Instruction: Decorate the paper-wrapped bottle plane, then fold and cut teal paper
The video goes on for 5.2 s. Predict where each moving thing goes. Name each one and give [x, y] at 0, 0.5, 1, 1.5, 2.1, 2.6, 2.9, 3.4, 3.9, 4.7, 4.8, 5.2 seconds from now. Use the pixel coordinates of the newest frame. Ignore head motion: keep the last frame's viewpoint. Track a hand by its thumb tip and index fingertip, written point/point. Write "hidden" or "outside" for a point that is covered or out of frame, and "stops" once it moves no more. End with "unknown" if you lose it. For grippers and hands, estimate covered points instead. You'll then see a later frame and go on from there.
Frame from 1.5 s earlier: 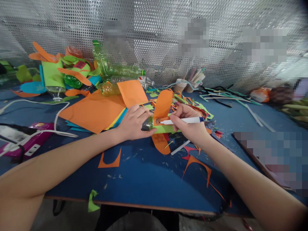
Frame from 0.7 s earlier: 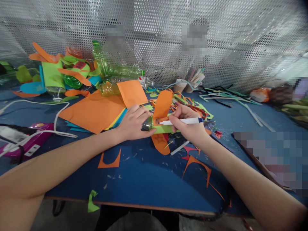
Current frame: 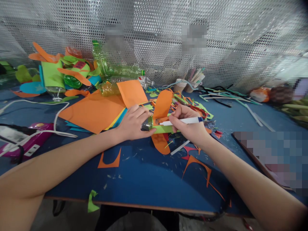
white marker with blue end: [181, 121] [184, 122] [183, 120] [183, 120] [184, 120] [183, 120] [182, 120] [182, 120] [190, 118] [185, 119] [186, 119] [189, 117]
right hand: [167, 117]/[178, 120] [169, 116]/[174, 121] [168, 116]/[179, 119] [169, 115]/[178, 119] [169, 116]/[179, 119] [168, 116]/[178, 120] [167, 116]/[178, 120] [167, 116]/[177, 120] [175, 112]/[184, 118] [171, 114]/[180, 119] [172, 116]/[180, 119] [175, 114]/[185, 118]

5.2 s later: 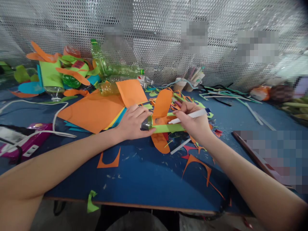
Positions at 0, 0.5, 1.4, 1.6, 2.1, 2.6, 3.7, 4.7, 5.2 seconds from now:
right hand: [175, 113]/[185, 118] [178, 110]/[187, 115] [178, 104]/[180, 113] [170, 111]/[178, 117] [171, 110]/[181, 116] [171, 111]/[180, 116] [171, 110]/[181, 116] [173, 107]/[180, 118] [173, 110]/[182, 115]

